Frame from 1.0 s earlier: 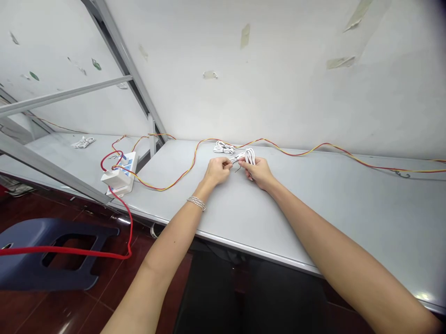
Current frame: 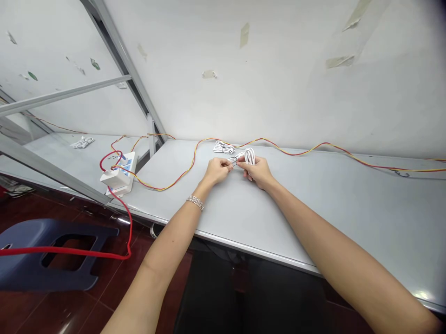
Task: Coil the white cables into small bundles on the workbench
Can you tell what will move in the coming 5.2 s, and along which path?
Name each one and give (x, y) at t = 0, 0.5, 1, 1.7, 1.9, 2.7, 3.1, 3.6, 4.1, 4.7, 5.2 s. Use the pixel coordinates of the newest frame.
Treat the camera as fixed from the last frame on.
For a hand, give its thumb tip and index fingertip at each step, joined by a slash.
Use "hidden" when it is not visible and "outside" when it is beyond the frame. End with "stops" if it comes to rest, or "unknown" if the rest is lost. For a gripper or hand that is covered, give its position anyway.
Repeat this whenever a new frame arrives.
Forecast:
left hand: (231, 167)/(233, 170) (231, 168)/(232, 170) (232, 168)/(233, 171) (237, 166)/(235, 167) (237, 167)/(235, 167) (237, 166)/(237, 167) (233, 162)/(232, 164) (230, 166)/(231, 165) (230, 165)/(232, 163) (231, 162)/(232, 161) (232, 161)/(230, 159)

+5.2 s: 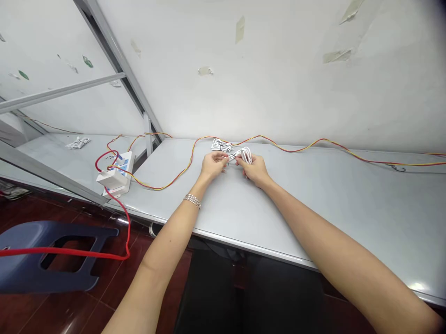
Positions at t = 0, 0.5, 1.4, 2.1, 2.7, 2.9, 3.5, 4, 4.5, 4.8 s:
coiled white cable: (246, 157) (244, 158) (242, 159) (245, 158) (247, 158) (247, 157) (246, 160) (242, 160) (240, 161) (239, 162)
right hand: (236, 158)/(236, 160) (233, 162)/(233, 163) (232, 165)/(233, 167) (233, 162)/(236, 165) (233, 159)/(237, 162) (232, 159)/(237, 162) (236, 157)/(238, 156) (233, 160)/(238, 157) (230, 166)/(231, 159) (231, 166)/(232, 161)

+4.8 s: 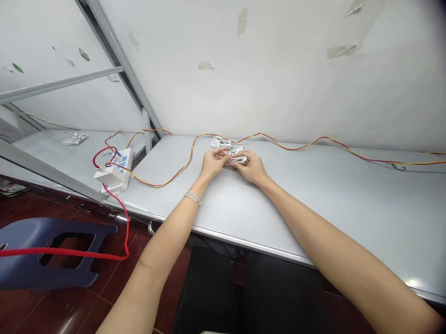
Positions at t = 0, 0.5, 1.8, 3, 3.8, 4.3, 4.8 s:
coiled white cable: (239, 160) (241, 158) (238, 159) (236, 157) (237, 158) (237, 161) (229, 160)
left hand: (233, 156)/(231, 150) (238, 159)/(236, 156) (236, 165)/(232, 164) (238, 160)/(231, 158) (241, 163)/(230, 162) (240, 169)/(236, 161) (236, 166)/(239, 157)
right hand: (231, 163)/(232, 159) (233, 159)/(235, 157) (232, 163)/(236, 158) (238, 164)/(237, 149) (239, 164)/(238, 154) (238, 165)/(238, 158) (232, 159)/(238, 162)

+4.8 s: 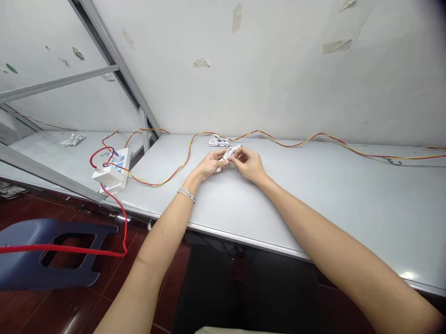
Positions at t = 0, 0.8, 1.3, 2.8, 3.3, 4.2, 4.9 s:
coiled white cable: (226, 158) (225, 161) (228, 161) (231, 160) (230, 157) (230, 158) (234, 153)
left hand: (233, 164)/(236, 154) (233, 161)/(228, 148) (233, 158)/(234, 155) (234, 160)/(235, 152) (236, 156)/(232, 151) (234, 154)/(223, 168) (235, 153)/(240, 158)

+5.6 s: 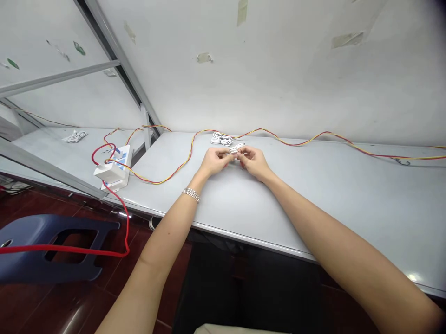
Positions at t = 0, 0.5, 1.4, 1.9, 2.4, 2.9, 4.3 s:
left hand: (239, 155)/(234, 159) (236, 148)/(233, 157) (238, 155)/(236, 149) (238, 156)/(237, 149) (238, 156)/(235, 148) (237, 157)/(234, 148) (242, 160)/(240, 153)

